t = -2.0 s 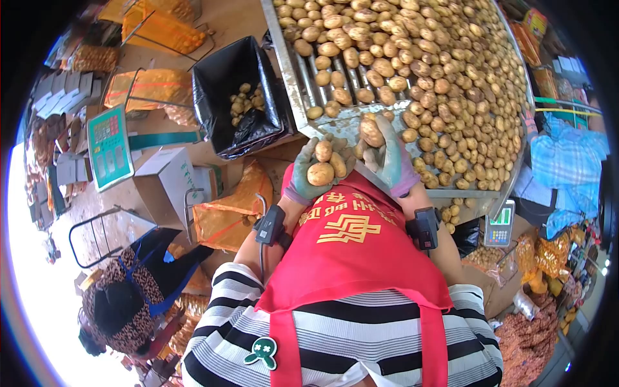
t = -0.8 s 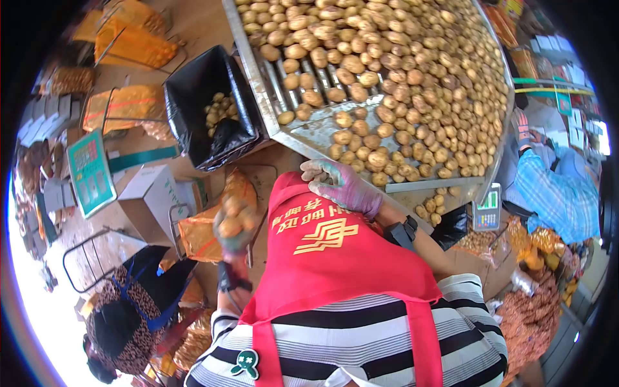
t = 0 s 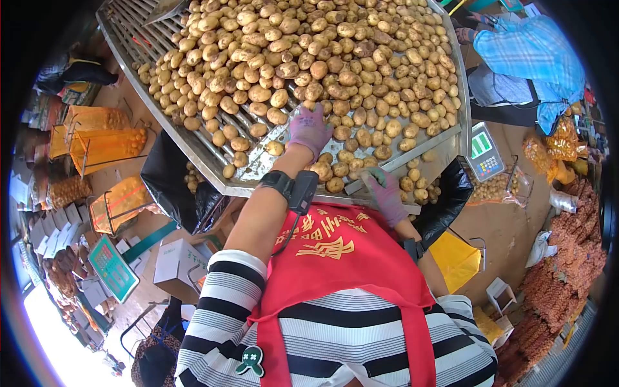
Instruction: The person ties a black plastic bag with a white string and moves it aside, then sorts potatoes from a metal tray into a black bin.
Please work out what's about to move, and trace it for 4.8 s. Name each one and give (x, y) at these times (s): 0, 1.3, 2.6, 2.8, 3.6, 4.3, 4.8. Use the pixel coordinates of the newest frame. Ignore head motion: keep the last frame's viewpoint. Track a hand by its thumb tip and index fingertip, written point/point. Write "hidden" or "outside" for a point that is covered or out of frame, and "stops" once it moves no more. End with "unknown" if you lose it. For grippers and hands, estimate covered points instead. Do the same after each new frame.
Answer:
small oval potato: hidden hidden hidden hidden (318, 157) (285, 169) hidden
oblong yellow potato: hidden hidden hidden hidden (367, 158) (297, 189) (244, 220)
left hand: (329, 127)/(317, 109) (372, 174)/(369, 169) (352, 169)/(352, 166) (359, 164)/(359, 159) (308, 147)/(327, 148) (271, 165)/(303, 165) (230, 202)/(242, 204)
right hand: (363, 178)/(361, 172) (472, 258)/(470, 252) (428, 165)/(438, 158) (430, 163)/(441, 149) (385, 154)/(369, 144) (335, 163)/(329, 154) (318, 175)/(315, 168)

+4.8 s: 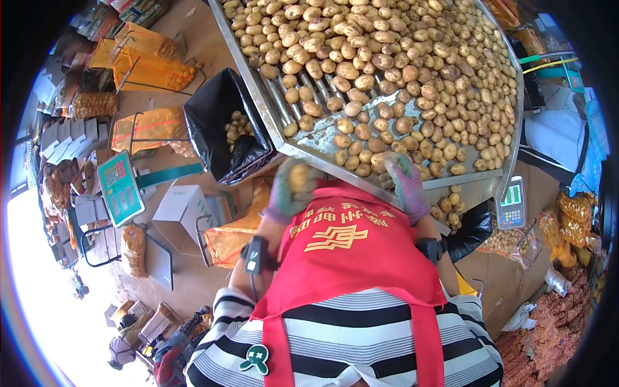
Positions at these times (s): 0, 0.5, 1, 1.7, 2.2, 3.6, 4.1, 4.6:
large oval yellow potato: hidden hidden hidden (419, 148) (423, 154) (359, 183) (361, 180) (356, 183)
large blemished potato: hidden hidden hidden hidden (414, 121) (349, 151) stops
left hand: (293, 157)/(305, 164) (227, 221)/(228, 223) (370, 82)/(351, 63) (391, 78)/(393, 57) (405, 107)/(411, 110) (336, 133)/(342, 138) (341, 135)/(336, 136) (338, 135)/(343, 134)
right hand: (388, 164)/(384, 157) (384, 161)/(383, 153) (413, 167)/(411, 159) (428, 135)/(417, 133) (433, 132)/(420, 123) (342, 164)/(345, 135) (353, 153)/(355, 143) (343, 165)/(343, 138)

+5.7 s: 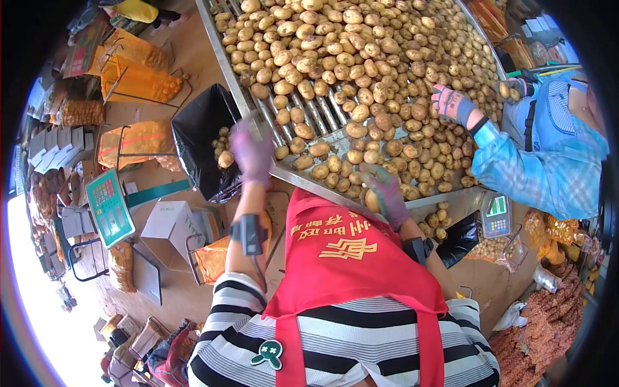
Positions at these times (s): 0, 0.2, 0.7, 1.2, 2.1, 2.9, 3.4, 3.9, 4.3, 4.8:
large oval yellow potato: (372, 200) (387, 199) (407, 190) (412, 185) (417, 177) (420, 191) (422, 199) (412, 194) stops
oblong tan potato: hidden hidden hidden hidden (420, 152) (428, 169) (432, 178) (419, 171) stops
left hand: (268, 124)/(256, 111) (371, 120)/(363, 100) (376, 84)/(365, 91) (393, 123)/(381, 107) (373, 91)/(369, 80) (374, 105)/(373, 85) (327, 78)/(311, 65) (295, 110)/(291, 104) (345, 123)/(325, 112) (281, 109)/(287, 107)
right hand: (366, 177)/(362, 166) (387, 179)/(382, 170) (411, 173)/(409, 165) (421, 164)/(418, 156) (435, 151)/(409, 150) unknown

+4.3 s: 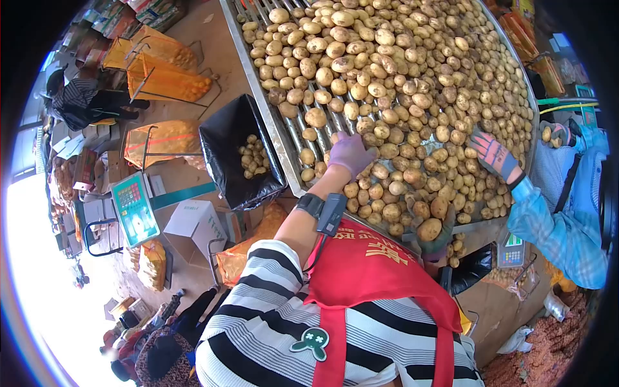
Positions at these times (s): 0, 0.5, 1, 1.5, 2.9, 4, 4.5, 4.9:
large oval yellow potato: (429, 229) (428, 228) (428, 233) (400, 233) hidden hidden hidden hidden
oblong tan potato: (439, 207) (437, 205) (438, 210) (403, 207) hidden hidden hidden hidden
pair of small potatoes: hidden hidden (358, 124) (244, 186) hidden hidden hidden hidden
round spotted potato: hidden hidden hidden hidden hidden (317, 130) (370, 163) (374, 180)
left hand: (372, 152)/(353, 138) (309, 135)/(315, 132) (363, 133)/(365, 119) (230, 179)/(241, 178) (346, 133)/(335, 117) (312, 121)/(321, 120) (372, 158)/(370, 156) (365, 158)/(368, 161)
right hand: (445, 219)/(425, 213) (443, 218)/(424, 213) (442, 217)/(422, 211) (416, 197)/(388, 196) (395, 217)/(386, 206) (412, 186)/(401, 181) (369, 183)/(380, 154) (366, 196)/(377, 163)

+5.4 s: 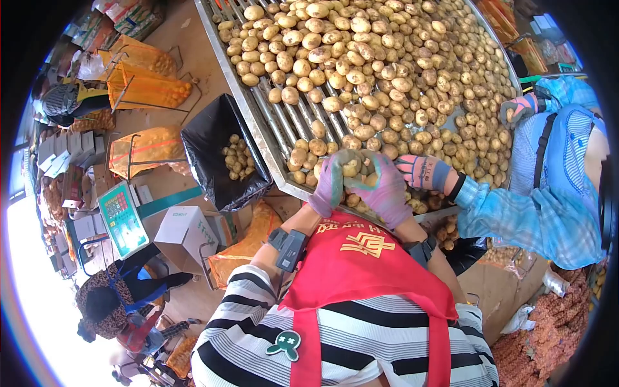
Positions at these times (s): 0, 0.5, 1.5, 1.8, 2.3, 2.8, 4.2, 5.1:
oval tan potato: hidden hidden hidden hidden (322, 98) (322, 80) hidden hidden
left hand: (348, 160)/(357, 154) (346, 153)/(359, 158) (261, 124)/(251, 119) (313, 76)/(301, 60) (322, 88)/(319, 85) (335, 63)/(330, 59) (295, 127)/(291, 118) (287, 42)/(293, 40)
right hand: (350, 185)/(365, 149) (349, 189)/(361, 157) (370, 179)/(372, 163) (381, 176)/(380, 164) (397, 166)/(394, 159) (405, 160)/(401, 152) (383, 179)/(384, 157) (386, 182)/(399, 155)

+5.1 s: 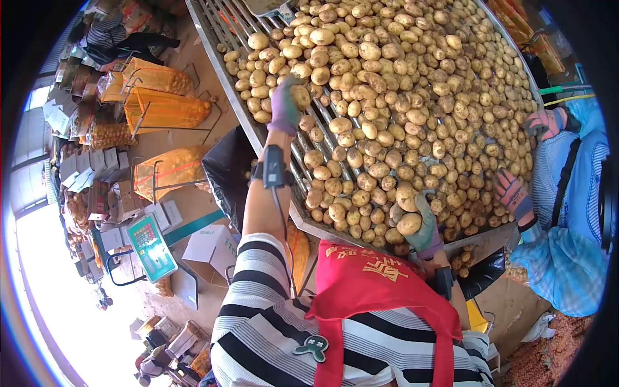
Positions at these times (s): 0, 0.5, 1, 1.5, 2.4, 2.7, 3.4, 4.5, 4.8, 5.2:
pair of large potatoes: (408, 211) (423, 216) (411, 210) (438, 228) (287, 283) (262, 300) hidden hidden hidden hidden
oval yellow potato: hidden hidden hidden hidden hidden hidden hidden (398, 225) (406, 222) (427, 213)
left hand: (293, 80)/(299, 75) (335, 100)/(324, 82) (289, 142)/(276, 131) (386, 104)/(379, 95) (259, 282)/(273, 270) (246, 302)/(252, 294) (390, 182)/(383, 163) (401, 219)/(394, 209) (403, 208)/(399, 195) (372, 197)/(369, 183)
right hand: (399, 223)/(412, 197) (434, 206)/(419, 203) (405, 221)/(408, 200) (451, 219)/(437, 214) (402, 233)/(390, 224) (399, 235)/(391, 230) (443, 246)/(436, 237) (398, 240)/(408, 213) (417, 232)/(417, 214) (466, 221)/(471, 213)

